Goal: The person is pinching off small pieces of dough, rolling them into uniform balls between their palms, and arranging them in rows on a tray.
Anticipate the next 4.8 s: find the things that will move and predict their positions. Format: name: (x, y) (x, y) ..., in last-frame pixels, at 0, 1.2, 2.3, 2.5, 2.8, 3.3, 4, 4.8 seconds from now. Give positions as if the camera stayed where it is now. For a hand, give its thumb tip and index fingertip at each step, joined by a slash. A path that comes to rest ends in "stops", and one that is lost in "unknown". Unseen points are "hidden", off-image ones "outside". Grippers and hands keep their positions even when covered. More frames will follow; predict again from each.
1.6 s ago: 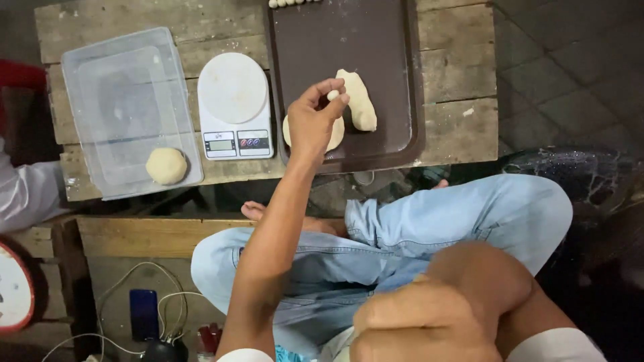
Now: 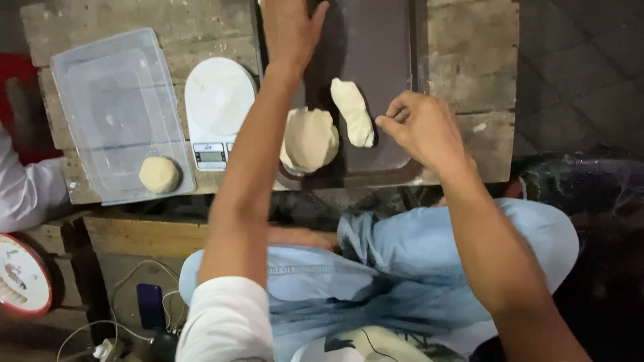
small dough piece: hidden (369, 112) (229, 92) (229, 93) (319, 115) (336, 125) (335, 122) (342, 127)
left hand: (321, 3)/outside (350, 140)/(352, 111) (219, 92)/(210, 81) (229, 96)/(224, 86) (315, 121)/(310, 110) (325, 123)/(326, 114) (335, 128)/(332, 113) (335, 126)/(340, 120)
right hand: (382, 125)/(394, 116) (360, 120)/(368, 110) (363, 101)/(362, 96) (359, 108)/(357, 98) (335, 133)/(339, 109) (343, 129)/(345, 113) (340, 129)/(342, 112) (336, 135)/(341, 123)

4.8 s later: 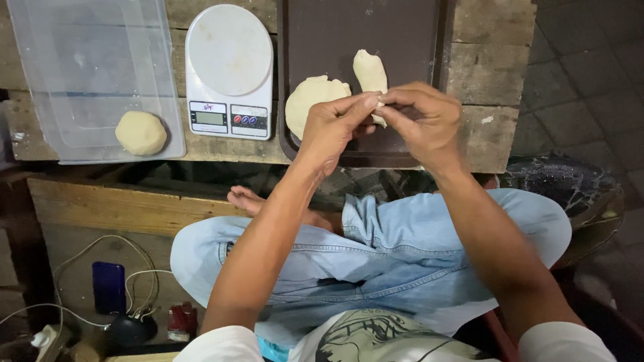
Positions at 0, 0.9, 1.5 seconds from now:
left hand: (375, 100)/(376, 96) (387, 117)/(393, 112) (397, 126)/(423, 138)
right hand: (375, 110)/(383, 97) (390, 116)/(395, 61) (403, 94)/(413, 72)

